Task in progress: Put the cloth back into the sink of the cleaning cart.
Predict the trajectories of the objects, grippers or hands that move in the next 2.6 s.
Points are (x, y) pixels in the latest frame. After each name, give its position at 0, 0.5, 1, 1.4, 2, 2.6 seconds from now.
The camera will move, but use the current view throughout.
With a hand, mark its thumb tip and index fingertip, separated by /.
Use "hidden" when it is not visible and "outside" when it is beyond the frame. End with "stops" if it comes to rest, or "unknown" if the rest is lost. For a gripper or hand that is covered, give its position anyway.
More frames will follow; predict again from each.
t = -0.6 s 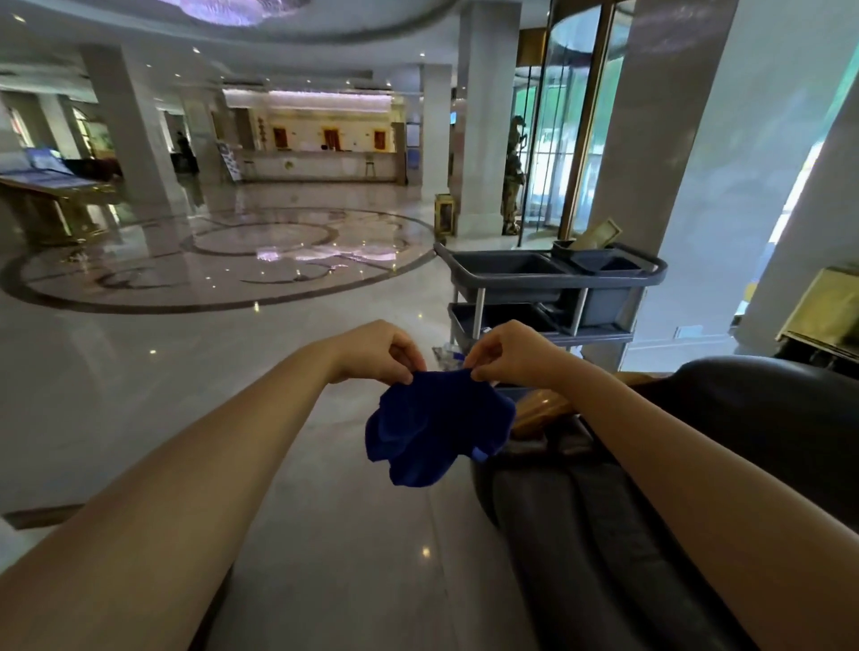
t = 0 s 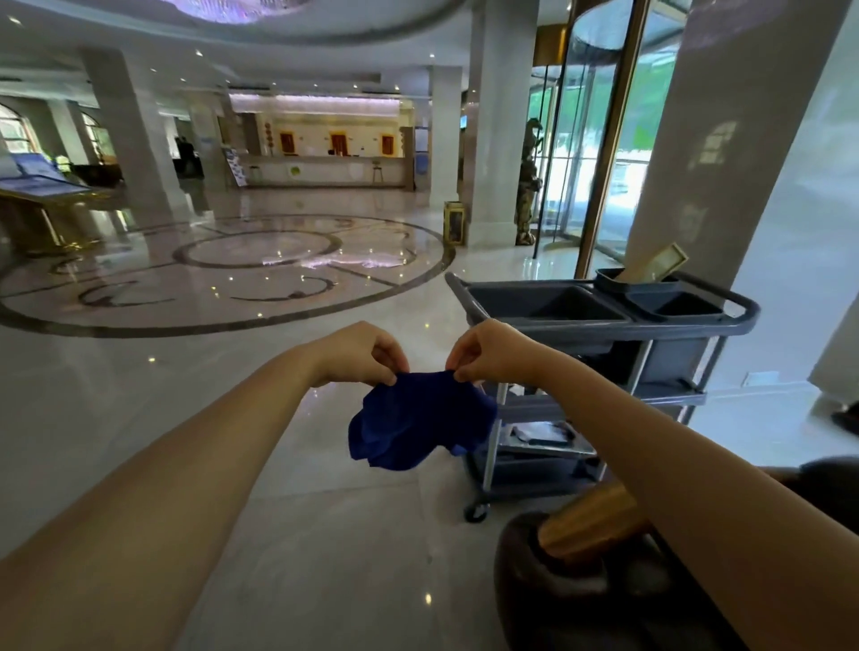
dark blue cloth: (421, 417) (448, 292) (499, 255) (533, 245) (534, 292) (533, 325)
left hand: (389, 379)/(406, 375) (436, 258)/(445, 256) (495, 228)/(501, 226) (529, 234)/(534, 233) (538, 282)/(541, 283) (537, 318)/(541, 318)
right hand: (456, 375)/(446, 372) (473, 262)/(468, 260) (521, 231)/(518, 230) (550, 235)/(546, 232) (551, 291)/(552, 290) (548, 328)/(548, 325)

